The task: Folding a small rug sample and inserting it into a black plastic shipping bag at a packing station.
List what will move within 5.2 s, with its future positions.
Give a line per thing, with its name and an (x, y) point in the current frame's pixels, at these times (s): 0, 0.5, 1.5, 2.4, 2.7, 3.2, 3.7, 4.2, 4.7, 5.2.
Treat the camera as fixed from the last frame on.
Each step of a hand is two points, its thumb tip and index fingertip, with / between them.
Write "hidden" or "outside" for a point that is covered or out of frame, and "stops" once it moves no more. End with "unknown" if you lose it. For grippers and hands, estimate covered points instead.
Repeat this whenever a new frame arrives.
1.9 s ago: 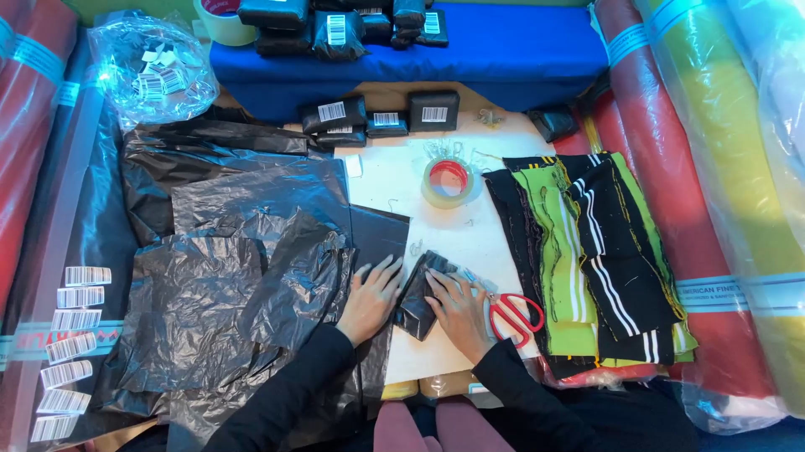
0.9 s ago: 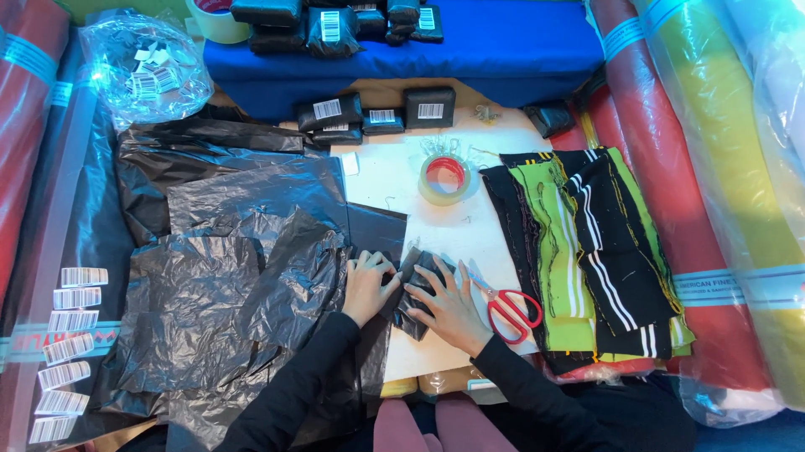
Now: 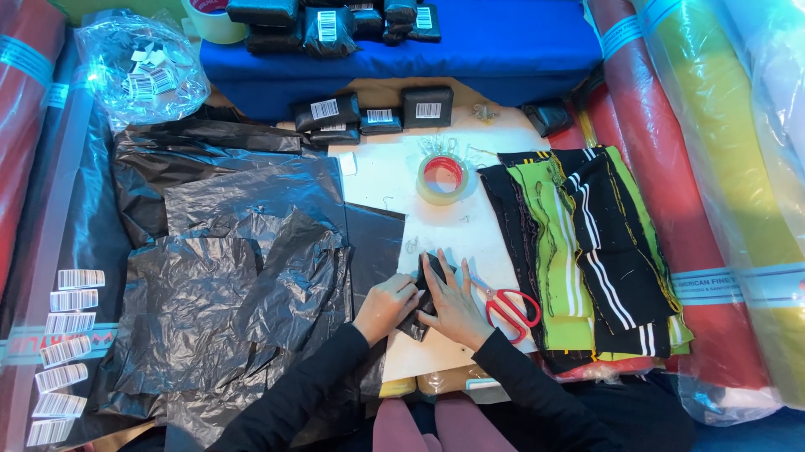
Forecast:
small black plastic-wrapped parcel: (421, 298) (425, 295) (421, 273) stops
left hand: (419, 292)/(413, 296) (412, 304)/(414, 298) (410, 288)/(411, 260) (414, 301)/(410, 257) (417, 303)/(415, 248) (417, 303)/(410, 248) (416, 304)/(414, 259) stops
right hand: (414, 310)/(422, 257) (414, 310)/(424, 279) (417, 292)/(419, 254) (414, 280)/(412, 244) (415, 277)/(415, 240) (417, 267)/(417, 255) (422, 282)/(423, 254) (418, 281)/(419, 262) (415, 282)/(413, 256) (414, 281)/(413, 250)

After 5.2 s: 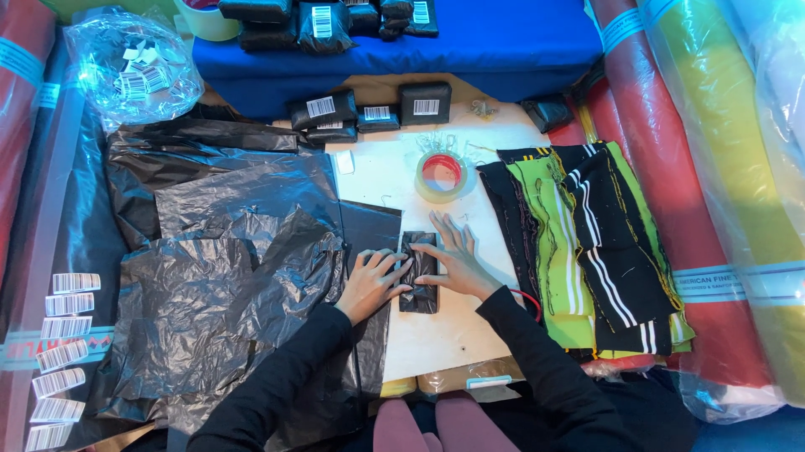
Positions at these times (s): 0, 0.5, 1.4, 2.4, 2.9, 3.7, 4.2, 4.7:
left hand: (410, 283)/(410, 262) (414, 287)/(410, 257) (417, 297)/(411, 244) stops
right hand: (412, 280)/(411, 248) (411, 288)/(411, 248) (414, 276)/(413, 242) (436, 279)/(435, 264) (489, 173)/(494, 169) (437, 205)/(443, 180) (418, 274)/(413, 253) (420, 270)/(413, 253)

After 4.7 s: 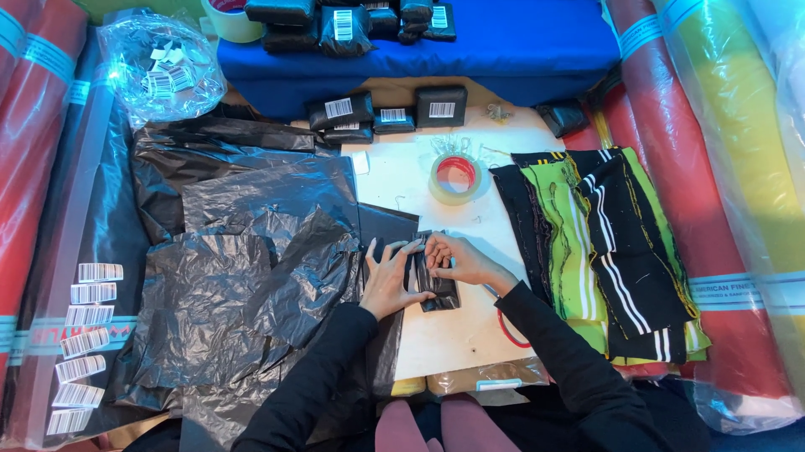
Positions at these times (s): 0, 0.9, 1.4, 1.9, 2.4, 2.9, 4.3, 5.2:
right hand: (432, 271)/(425, 254) (429, 275)/(426, 256) (432, 274)/(427, 248) (433, 268)/(430, 280) (429, 259)/(430, 268) stops

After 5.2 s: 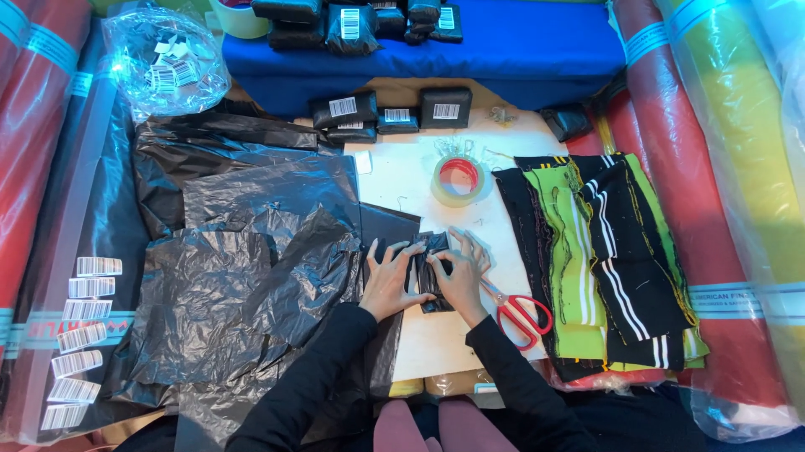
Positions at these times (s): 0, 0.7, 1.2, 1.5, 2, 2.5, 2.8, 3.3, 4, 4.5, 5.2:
small black plastic-wrapped parcel: (434, 272) (439, 273) (446, 270) (438, 269) (436, 272) (430, 274) (426, 284) (428, 291) stops
left hand: (432, 295)/(420, 249) (426, 275)/(432, 262) (423, 274)/(417, 268) (418, 269)/(414, 262) (424, 284)/(416, 254) (415, 267)/(405, 244) (418, 268)/(409, 266) (413, 259)/(414, 253) (416, 257)/(414, 258) (425, 255)/(407, 268) (420, 260)/(416, 264)
right hand: (431, 255)/(434, 268) (437, 301)/(434, 288) (441, 292)/(459, 268) (445, 276)/(444, 256) (440, 267)/(454, 250) (429, 266)/(430, 265) (427, 268)/(426, 261) (434, 269)/(437, 250) (431, 270)/(443, 262) (429, 271)/(438, 260) (427, 271)/(429, 262)

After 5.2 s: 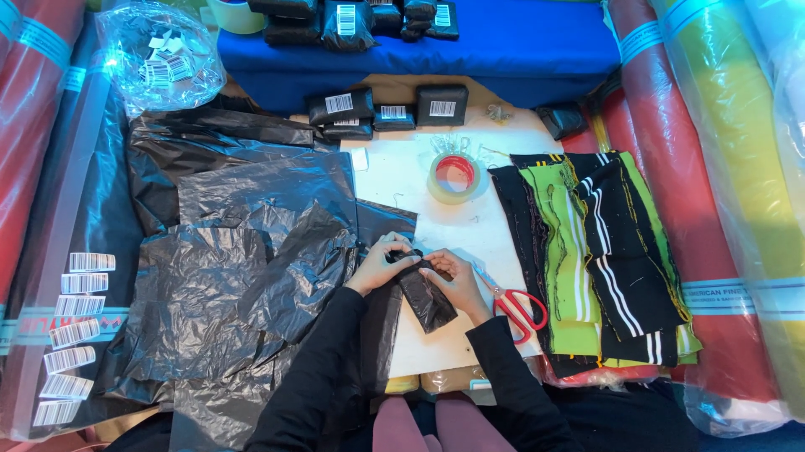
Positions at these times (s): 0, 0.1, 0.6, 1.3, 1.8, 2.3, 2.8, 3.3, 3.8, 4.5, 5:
small black plastic-wrapped parcel: (424, 291) (425, 292) (425, 294) (426, 293) (420, 278) stops
left hand: (415, 257)/(411, 261) (415, 259)/(411, 262) (400, 260)/(420, 248) (418, 264)/(412, 266) (409, 253)/(395, 240) (408, 254)/(403, 249) (410, 248)/(404, 252) (410, 250)/(409, 253) (412, 250)/(412, 251) (415, 249)/(415, 247) (422, 245)/(417, 245)
right hand: (423, 268)/(425, 259) (424, 267)/(423, 257) (425, 269)/(424, 260) (426, 270)/(426, 262) (431, 257)/(433, 255) (434, 253)/(438, 251) (431, 257)/(434, 254) (430, 257)/(433, 255) (430, 258)/(434, 255) (430, 247)/(430, 252) (429, 249)/(429, 253)

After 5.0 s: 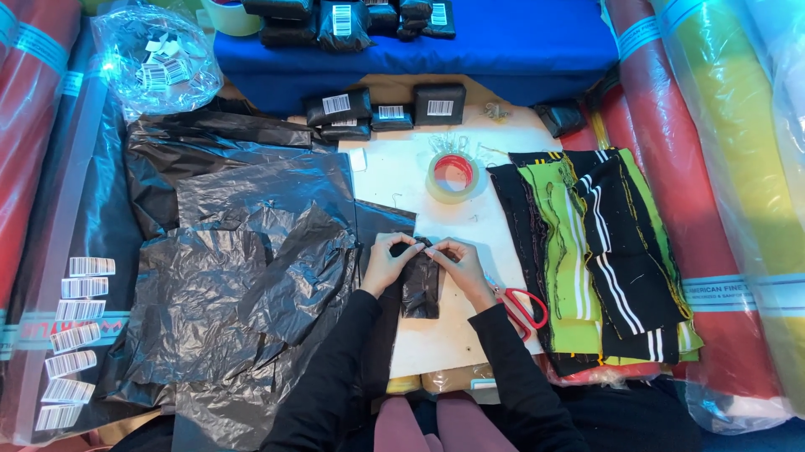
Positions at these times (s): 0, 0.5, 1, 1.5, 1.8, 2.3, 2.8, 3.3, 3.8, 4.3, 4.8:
small black plastic-wrapped parcel: (420, 279) (421, 279) (423, 279) (424, 281) (427, 288) (429, 291) stops
left hand: (420, 245)/(416, 245) (418, 237)/(419, 237) (409, 252)/(412, 245) (411, 255)/(411, 251) (410, 260)/(411, 253) (411, 260)/(413, 259) (415, 262)/(410, 263) (417, 264)/(414, 264) (411, 267)/(416, 268) (414, 286)/(418, 281) (415, 285)/(414, 280)
right hand: (428, 249)/(428, 253) (428, 250)/(429, 252) (428, 250)/(429, 252) (430, 250)/(431, 235) (430, 257)/(428, 246) (433, 256)/(429, 256) (433, 252)/(427, 257) (437, 262)/(432, 264) (437, 270)/(430, 268) (428, 282)/(424, 277) (432, 280)/(431, 280)

